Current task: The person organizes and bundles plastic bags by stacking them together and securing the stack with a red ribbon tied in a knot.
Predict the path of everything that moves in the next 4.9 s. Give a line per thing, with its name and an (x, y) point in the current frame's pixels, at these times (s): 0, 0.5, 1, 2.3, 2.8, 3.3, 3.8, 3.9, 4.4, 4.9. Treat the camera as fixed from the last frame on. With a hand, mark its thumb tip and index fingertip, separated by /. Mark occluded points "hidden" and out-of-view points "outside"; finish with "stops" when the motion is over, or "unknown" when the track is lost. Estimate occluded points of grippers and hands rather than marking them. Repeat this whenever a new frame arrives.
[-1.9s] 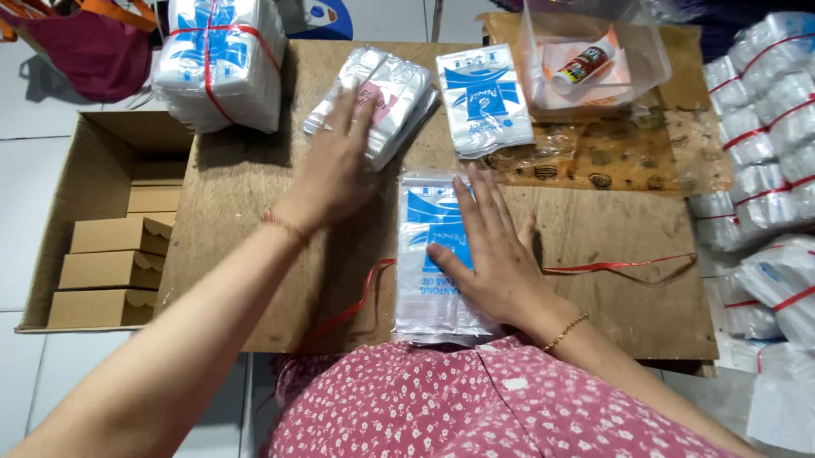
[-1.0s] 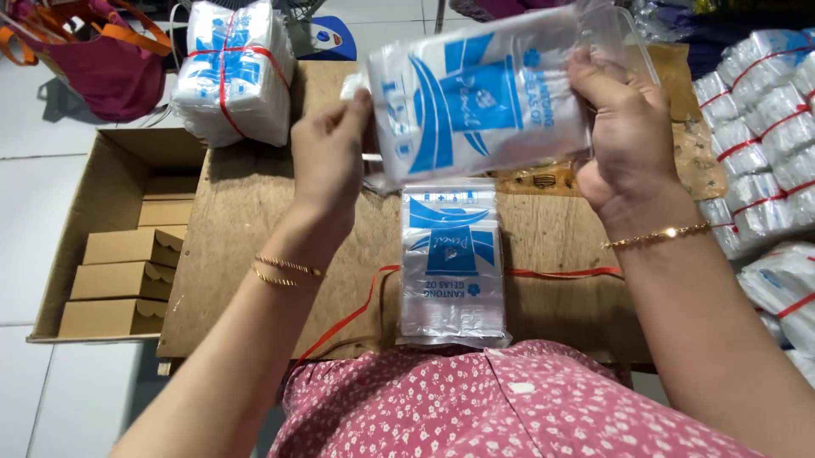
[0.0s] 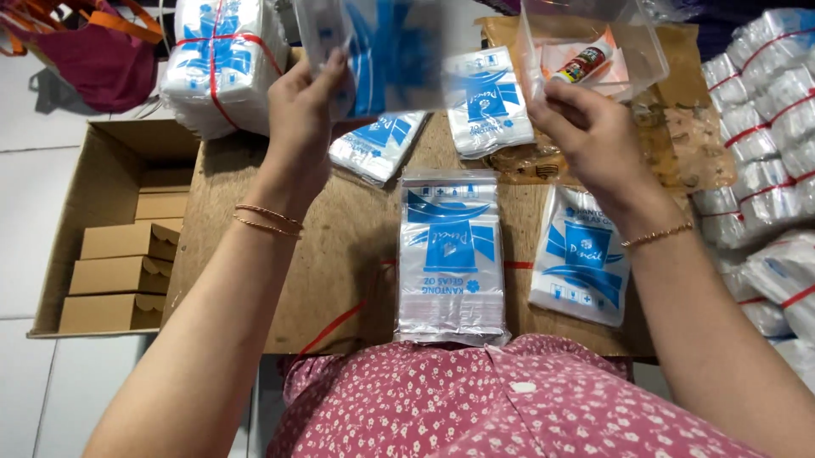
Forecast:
blue-printed pack of plastic bags: (382, 53) (448, 112) (503, 77) (442, 249) (446, 243) stops
blue-printed pack of plastic bags: (488, 102) (488, 102) (488, 102) (488, 102) (488, 102) (488, 102) (488, 102) (488, 102) (493, 51) (483, 54)
blue-printed pack of plastic bags: (377, 142) (377, 142) (377, 142) (377, 142) (377, 142) (377, 142) (377, 142) (389, 114) (395, 124) (380, 153)
left hand: (339, 58)/(349, 76) (335, 77)/(355, 117) (341, 67)/(356, 86) (420, 234)/(390, 190) (433, 239)/(394, 189) (459, 323)/(439, 187) (352, 176)/(368, 152) (357, 178)/(370, 153) (391, 88)/(375, 83) (342, 4)/(359, 72)
right hand: (536, 107)/(539, 90) (537, 64)/(517, 66) (600, 54)/(572, 42) (472, 226)/(458, 218) (476, 215)/(463, 197) (444, 250)/(453, 183) (478, 211)/(472, 170) (530, 168)/(504, 143) outside outside/(613, 29)

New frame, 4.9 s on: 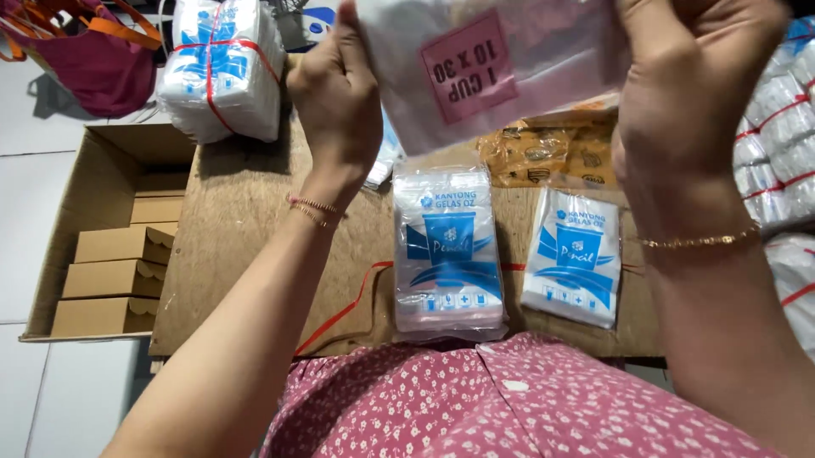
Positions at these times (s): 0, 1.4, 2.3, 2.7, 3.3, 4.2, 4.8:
blue-printed pack of plastic bags: (490, 64) (460, 246) (461, 249) (461, 249) (461, 249) hidden hidden
blue-printed pack of plastic bags: (386, 159) (386, 159) (401, 79) (488, 56) (470, 159) (467, 228) (464, 247)
left hand: (352, 14)/(367, 79) (452, 323)/(457, 196) (373, 86)/(362, 93) outside (491, 11)/(492, 25) (425, 125)/(421, 132) (428, 208)/(424, 194)
right hand: outside/(618, 42) (485, 336)/(470, 191) (493, 174)/(496, 138) outside (551, 23)/(519, 9) (492, 192)/(515, 223) (508, 208)/(479, 215)

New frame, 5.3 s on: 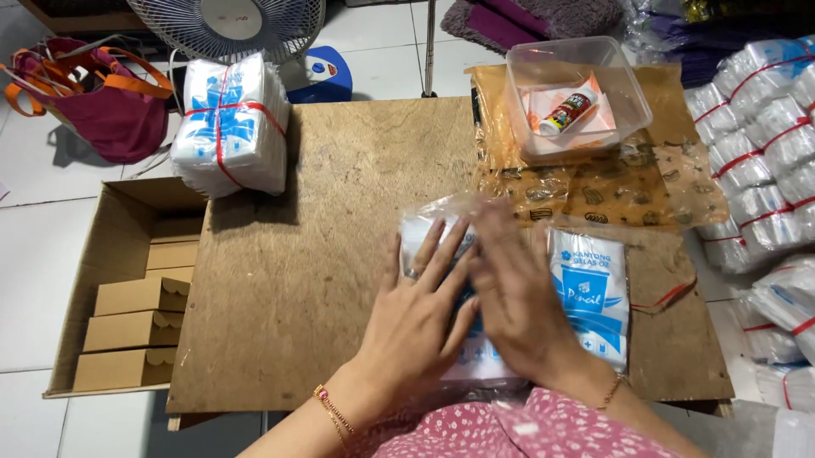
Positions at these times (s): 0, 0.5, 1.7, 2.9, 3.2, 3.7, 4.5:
blue-printed pack of plastic bags: (590, 296) (590, 296) (586, 300) (600, 249) (610, 249) (523, 294) (448, 331)
blue-printed pack of plastic bags: (456, 290) (450, 273) (462, 319) (462, 319) (436, 314) (275, 269) (262, 256)
left hand: (470, 300)/(461, 240) (468, 303)/(464, 233) (498, 327)/(474, 248) (411, 284)/(376, 277) (414, 320)/(389, 324) (252, 276)/(237, 241) (249, 262)/(254, 247)
right hand: (473, 265)/(474, 207) (452, 273)/(466, 211) (606, 291)/(607, 290) (642, 247)/(623, 235) (662, 272)/(638, 245) (571, 293)/(546, 275) (406, 286)/(384, 275)

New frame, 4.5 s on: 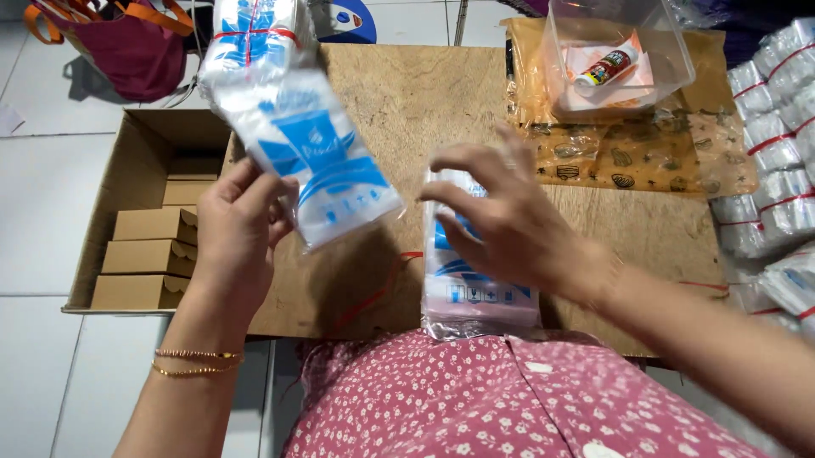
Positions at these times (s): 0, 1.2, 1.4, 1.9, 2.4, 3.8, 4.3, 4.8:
blue-printed pack of plastic bags: (309, 155) (496, 239) (495, 239) (499, 231) (488, 230) stops
red ribbon: (405, 257) (405, 257) (405, 257) (405, 257) (405, 257) (405, 257) (403, 243) (396, 241)
left hand: (285, 177)/(289, 164) (444, 231)/(426, 230) (444, 218)/(409, 190) (475, 232)/(464, 156) (459, 324)/(473, 182) (419, 207)/(434, 215) (379, 240)/(379, 256) (362, 237)/(352, 240)
right hand: (440, 218)/(420, 204) (530, 235)/(544, 247) (529, 210)/(540, 199) (534, 201)/(551, 137) (501, 337)/(499, 170) (553, 199)/(527, 200) (548, 255)/(554, 244) (540, 242)/(549, 255)

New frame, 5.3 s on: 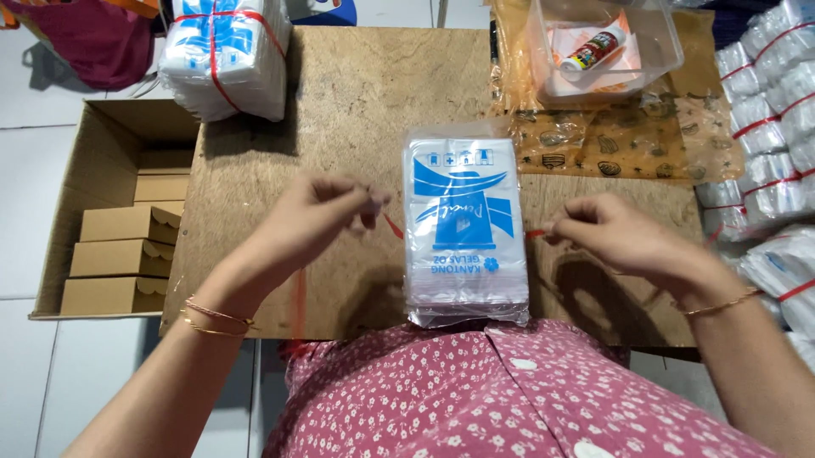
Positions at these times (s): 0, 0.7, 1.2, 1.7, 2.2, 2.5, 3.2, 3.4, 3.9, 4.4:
red ribbon: (395, 229) (485, 59) (479, 52) (528, 70) (469, 117) (485, 187) (467, 219) (464, 223) (462, 228) (464, 220)
left hand: (372, 201)/(377, 220) (456, 118)/(478, 96) (448, 117)/(482, 89) (472, 119)/(509, 95) (487, 108)/(493, 28) (436, 149)/(426, 164) (441, 229)/(421, 206) (420, 236)/(409, 198) (425, 245)/(415, 183) (410, 231)/(409, 220)
right hand: (546, 227)/(547, 243) (573, 115)/(567, 80) (544, 133)/(543, 110) (524, 144)/(514, 112) (497, 155)/(480, 141) (555, 159)/(538, 159) (539, 201)/(533, 190) (519, 216)/(540, 197) (515, 213)/(530, 191) (514, 223)/(516, 201)

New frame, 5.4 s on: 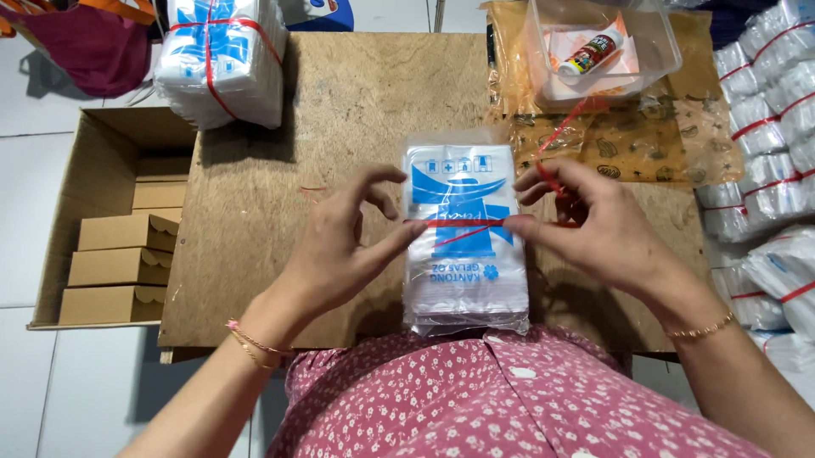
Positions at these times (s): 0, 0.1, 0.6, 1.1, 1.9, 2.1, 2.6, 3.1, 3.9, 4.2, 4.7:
left hand: (425, 231)/(403, 185) (421, 249)/(409, 211) (375, 120)/(383, 127) (440, 236)/(434, 220) (417, 198)/(400, 193) (416, 195)/(403, 197) (405, 190)/(398, 193) (416, 202)/(397, 220) (427, 231)/(431, 217) (419, 231)/(421, 219) (435, 234)/(438, 221)
right hand: (512, 230)/(522, 193) (501, 249)/(514, 189) (526, 218)/(531, 203) (512, 227)/(509, 216) (498, 212)/(513, 179) (506, 194)/(507, 185) (508, 193)/(505, 179) (510, 200)/(517, 206) (491, 222)/(496, 212) (507, 219)/(521, 217) (486, 229)/(479, 218)

